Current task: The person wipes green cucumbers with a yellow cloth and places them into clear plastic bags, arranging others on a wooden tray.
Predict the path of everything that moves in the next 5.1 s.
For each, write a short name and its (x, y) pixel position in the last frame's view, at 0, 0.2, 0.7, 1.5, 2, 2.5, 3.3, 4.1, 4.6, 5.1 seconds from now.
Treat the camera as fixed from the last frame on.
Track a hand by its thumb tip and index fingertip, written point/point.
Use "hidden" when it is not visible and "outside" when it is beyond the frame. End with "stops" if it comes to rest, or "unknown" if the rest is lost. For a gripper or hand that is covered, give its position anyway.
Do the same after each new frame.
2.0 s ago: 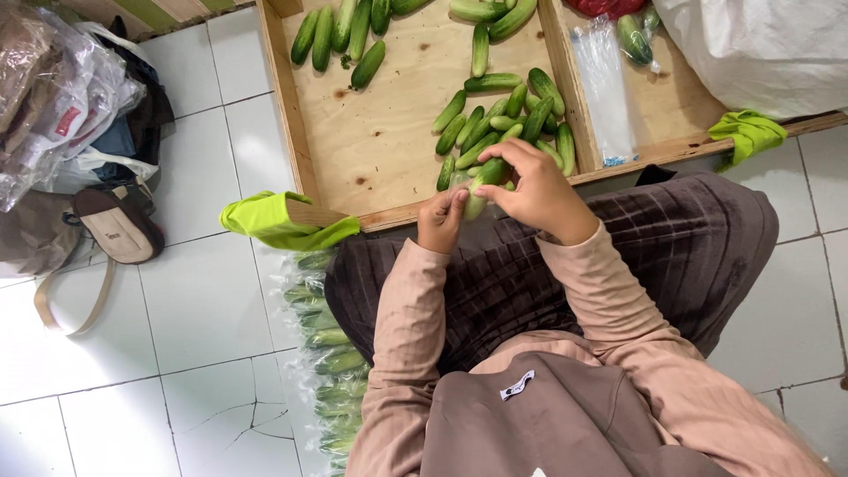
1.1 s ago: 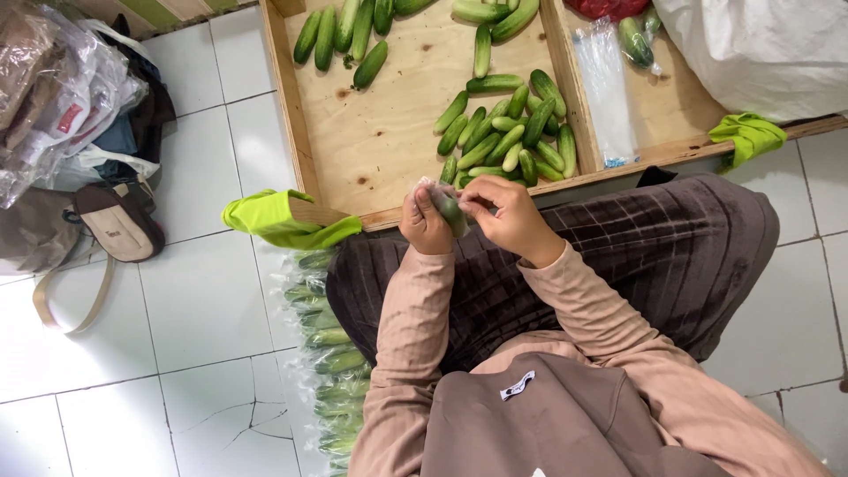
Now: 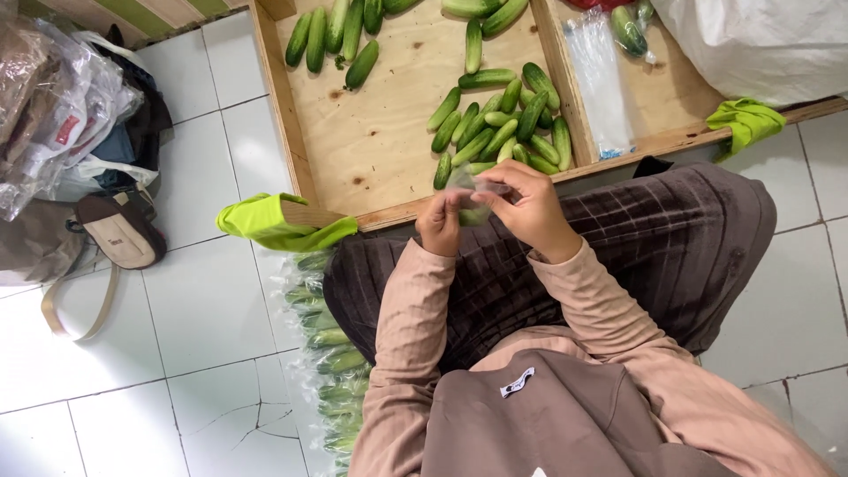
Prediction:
clear plastic bag: (469, 195) (464, 198) (486, 205) (489, 205) (483, 202) (489, 218) (486, 194) (515, 250) (574, 221) (486, 173)
small green cucumber: (472, 205) (476, 213) (487, 231) (491, 225) (485, 239) hidden hidden (515, 264) (578, 223) hidden
left hand: (455, 193)/(470, 195) (473, 193)/(482, 200) (468, 192)/(480, 209) (476, 200)/(491, 192) (477, 204)/(486, 214) (494, 204)/(492, 215) (482, 198)/(470, 198) (550, 190)/(548, 192) (532, 164)/(531, 169) (482, 164)/(479, 169)
right hand: (471, 192)/(473, 178) (465, 190)/(463, 187) (496, 171)/(496, 171) (487, 172)/(484, 172) (487, 210)/(487, 160) (483, 192)/(486, 197) (502, 183)/(502, 178) (524, 192)/(517, 207) (541, 195)/(514, 196) (478, 179)/(476, 185)

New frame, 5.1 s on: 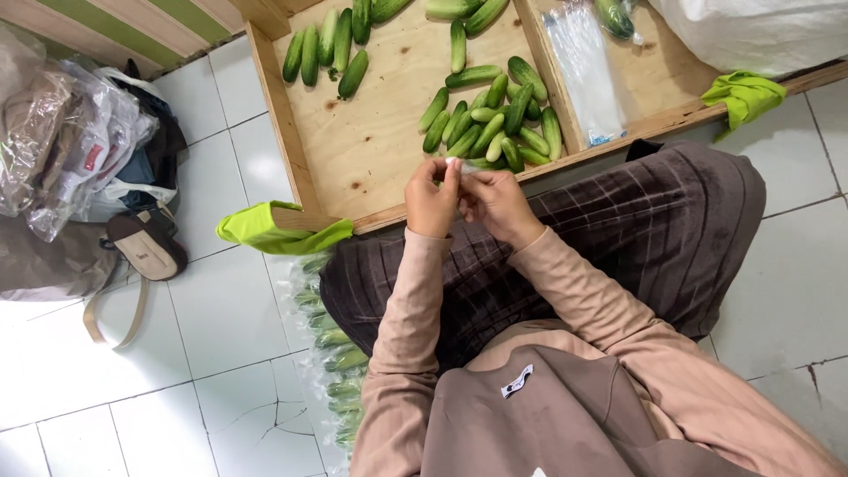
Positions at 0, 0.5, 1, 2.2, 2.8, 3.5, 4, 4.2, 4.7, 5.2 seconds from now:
clear plastic bag: (462, 170) (446, 183) (442, 187) (454, 197) (459, 214) (445, 206) (436, 208) (437, 209) (452, 209) (464, 213)
small green cucumber: hidden hidden hidden hidden (461, 224) (438, 213) hidden hidden hidden (464, 219)
left hand: (457, 162)/(456, 167) (446, 186)/(444, 181) (447, 190)/(443, 182) (459, 197)/(457, 193) (464, 208)/(459, 201) (452, 200)/(449, 198) (439, 202)/(433, 201) (442, 202)/(434, 201) (458, 204)/(450, 199) (467, 206)/(462, 198)
right hand: (456, 177)/(455, 182) (455, 189)/(454, 186) (453, 193)/(453, 190) (454, 192)/(449, 179) (457, 202)/(459, 200) (451, 203)/(457, 202) (441, 205)/(439, 203) (447, 203)/(440, 189) (454, 194)/(452, 194) (463, 184)/(462, 192)

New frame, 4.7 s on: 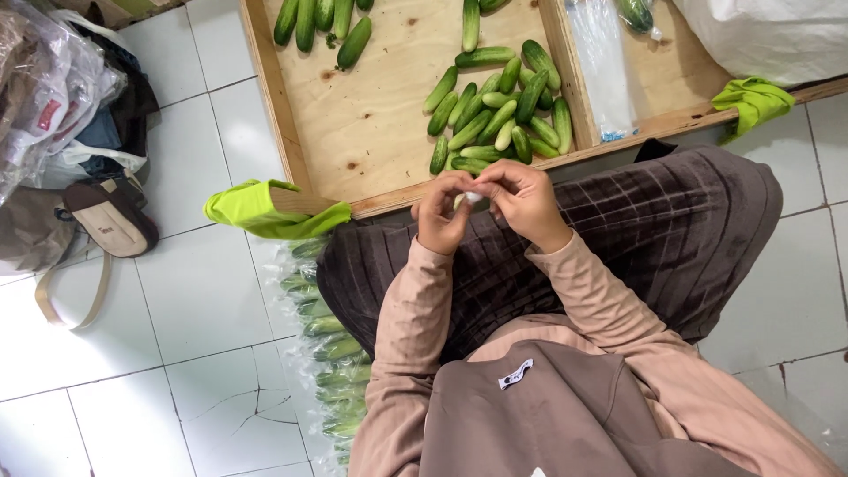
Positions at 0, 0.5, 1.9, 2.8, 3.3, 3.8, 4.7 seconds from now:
clear plastic bag: (470, 199) (483, 204) (497, 203) (499, 197) (452, 193) (349, 241) (277, 210)
small green cucumber: hidden (483, 210) (494, 210) (498, 200) (457, 196) (359, 239) (281, 207)
left hand: (476, 194)/(469, 188) (484, 195)/(480, 188) (497, 197)/(495, 180) (507, 207)/(497, 182) (473, 200)/(455, 174) (344, 241)/(329, 229) (252, 210)/(247, 209)
right hand: (475, 183)/(472, 183) (487, 174)/(485, 181) (511, 163)/(511, 175) (503, 164)/(502, 171) (457, 174)/(451, 163) (368, 258)/(348, 225) (302, 286)/(303, 271)

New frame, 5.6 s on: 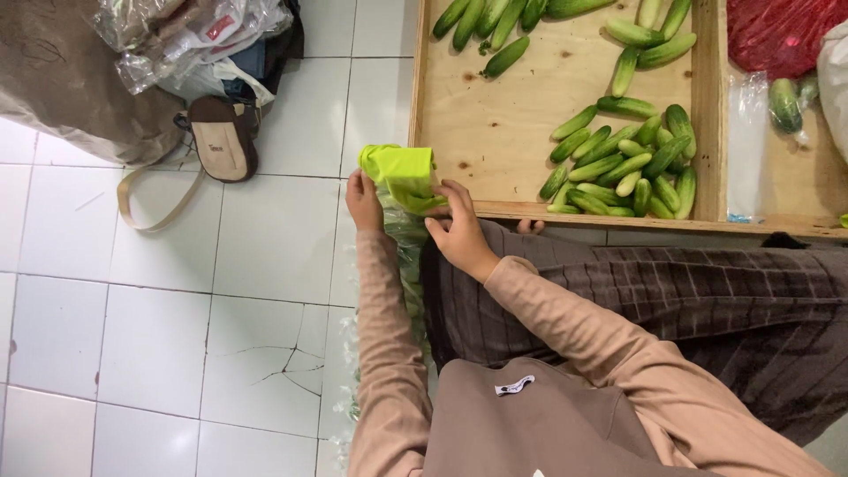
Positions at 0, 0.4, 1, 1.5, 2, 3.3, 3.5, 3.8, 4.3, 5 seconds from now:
yellow-green cloth: (403, 176) (414, 179) (574, 194) (645, 247) (622, 232) (628, 213) (629, 213) (627, 218) (634, 227) (651, 222)
plump green cucumber: (505, 57) (505, 57) (505, 57) (505, 57) (505, 57) (505, 57) (528, 59) (534, 71) (551, 99) (587, 156)
slender green cucumber: (506, 23) (506, 23) (506, 23) (506, 23) (506, 23) (506, 23) (522, 22) (521, 38) (542, 118) (577, 121)
left hand: (363, 173)/(364, 168) (400, 196)/(399, 198) (549, 218)/(543, 215) (587, 192)/(584, 189) (553, 174)/(549, 173) (520, 70)/(511, 39) (511, 81)/(517, 60) (520, 89)/(513, 82) (541, 159)/(527, 149) (587, 159)/(562, 132)
right hand: (426, 219)/(429, 191) (427, 219)/(431, 184) (539, 208)/(539, 182) (625, 257)/(624, 246) (610, 247)/(605, 236) (624, 232)/(615, 218) (625, 232)/(616, 220) (622, 235)/(614, 222) (624, 229)/(620, 222) (642, 228)/(642, 213)

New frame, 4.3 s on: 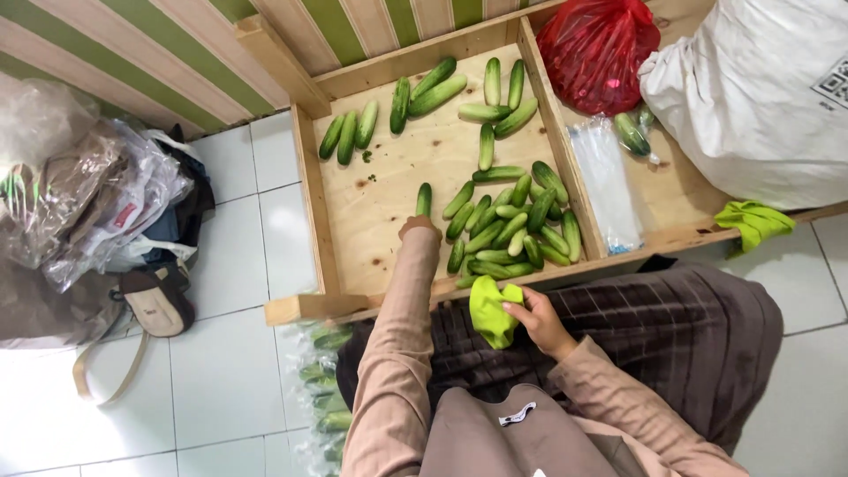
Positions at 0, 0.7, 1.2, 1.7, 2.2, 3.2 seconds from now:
yellow-green cloth: (493, 310) (498, 298) (475, 298) (478, 293) (476, 307) (486, 301)
plump green cucumber: (416, 193) (439, 254) (448, 309) (458, 321) (447, 314) (447, 320)
slender green cucumber: (424, 203) (429, 217) (420, 245) stops
left hand: (437, 237)/(425, 229) (451, 246)/(427, 224) (442, 294)/(448, 272) (463, 315)/(451, 272) (465, 305)/(449, 277) (458, 313)/(457, 280)
right hand: (504, 301)/(500, 293) (512, 301)/(510, 285) (472, 313)/(463, 300) (464, 298)/(481, 285) (485, 270)/(482, 292) (494, 280)/(490, 279)

